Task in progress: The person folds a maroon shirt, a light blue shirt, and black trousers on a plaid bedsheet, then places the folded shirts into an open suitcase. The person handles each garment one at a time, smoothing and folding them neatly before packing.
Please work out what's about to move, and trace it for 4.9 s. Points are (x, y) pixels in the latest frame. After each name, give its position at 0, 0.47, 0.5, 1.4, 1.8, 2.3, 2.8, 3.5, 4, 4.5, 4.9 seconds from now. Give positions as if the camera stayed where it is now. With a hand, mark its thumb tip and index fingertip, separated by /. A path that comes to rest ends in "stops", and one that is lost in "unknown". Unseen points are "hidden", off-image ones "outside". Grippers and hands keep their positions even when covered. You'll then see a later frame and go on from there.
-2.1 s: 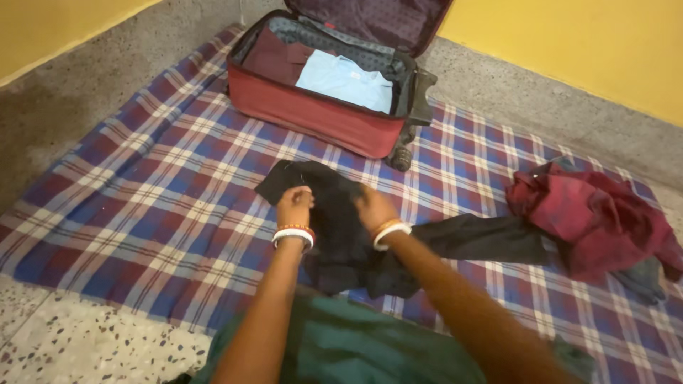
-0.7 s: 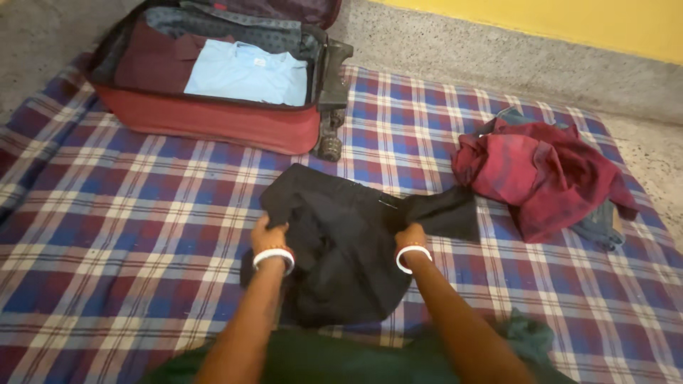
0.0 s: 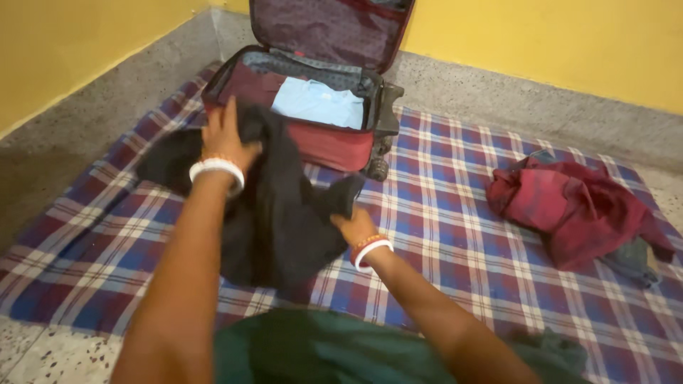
black trousers: (280, 208) (289, 233) (290, 235) (292, 240) (341, 220) (427, 267) (432, 258) (425, 256) (418, 261) (395, 253) (387, 230)
left hand: (258, 151)/(229, 100) (277, 242)/(258, 215) (276, 237)/(255, 212) (243, 261)/(192, 246) (241, 189)/(231, 185) (360, 250)/(335, 246) (330, 286)/(310, 254) (294, 241)/(293, 234) (298, 227)/(293, 214) (230, 228)/(233, 215) (216, 149)/(211, 130)
right hand: (332, 216)/(334, 210) (363, 234)/(380, 238) (367, 232)/(387, 238) (341, 219)/(350, 208) (429, 184)/(442, 175) (558, 244)/(581, 231) (368, 268)/(379, 246) (376, 321)/(376, 316) (370, 220)/(377, 206) (393, 204)/(393, 209) (369, 178)/(375, 163)

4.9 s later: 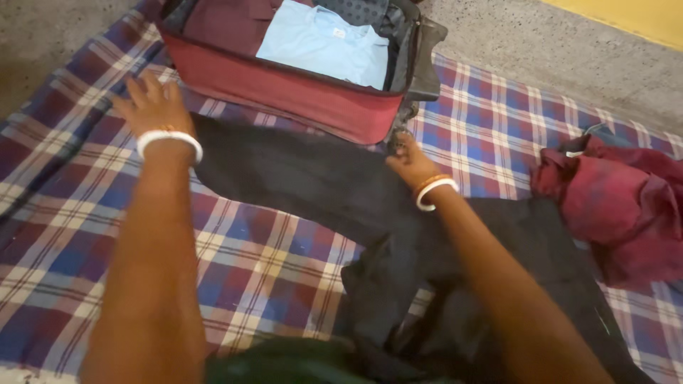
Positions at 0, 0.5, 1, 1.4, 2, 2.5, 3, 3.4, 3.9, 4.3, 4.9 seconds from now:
black trousers: (411, 235) (443, 243) (450, 254) (440, 255) (438, 261) (439, 265) (436, 268) (445, 257) (417, 270) (373, 249) (365, 234)
left hand: (181, 112)/(172, 83) (383, 268)/(365, 254) (297, 209)/(288, 191) (274, 271)/(266, 240) (331, 300)/(342, 274) (337, 295)/(345, 286) (303, 268)/(306, 266) (188, 220)/(196, 217) (100, 111)/(109, 101) (96, 253)/(98, 248) (333, 276)/(319, 244)
right hand: (391, 161)/(398, 141) (395, 259)/(397, 249) (396, 275)/(398, 256) (373, 308)/(378, 280) (414, 316)/(411, 305) (415, 324)/(412, 309) (417, 310)/(415, 295) (441, 283)/(438, 276) (457, 256)/(457, 248) (375, 322)/(373, 313) (375, 313)/(376, 282)

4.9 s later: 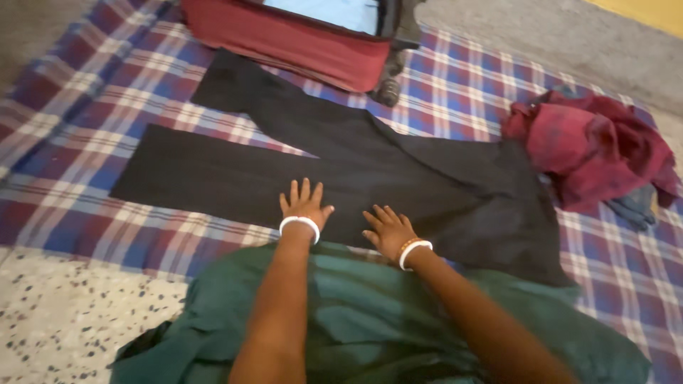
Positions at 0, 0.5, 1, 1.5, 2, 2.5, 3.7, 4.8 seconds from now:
black trousers: (357, 171) (358, 176) (354, 173) (358, 173) (364, 174) (372, 172) (362, 182) (359, 192)
left hand: (330, 207)/(318, 182) (336, 223)/(321, 195) (400, 232)/(387, 208) (400, 238)/(387, 209) (398, 242)/(385, 212) (416, 225)/(404, 199) (426, 198)/(419, 174) (341, 166)/(325, 147)
right hand: (367, 234)/(368, 212) (474, 236)/(475, 220) (521, 244)/(538, 247) (519, 275)/(528, 276) (552, 230)/(563, 232) (538, 242)/(558, 233) (529, 194)/(548, 194) (420, 173)/(435, 158)

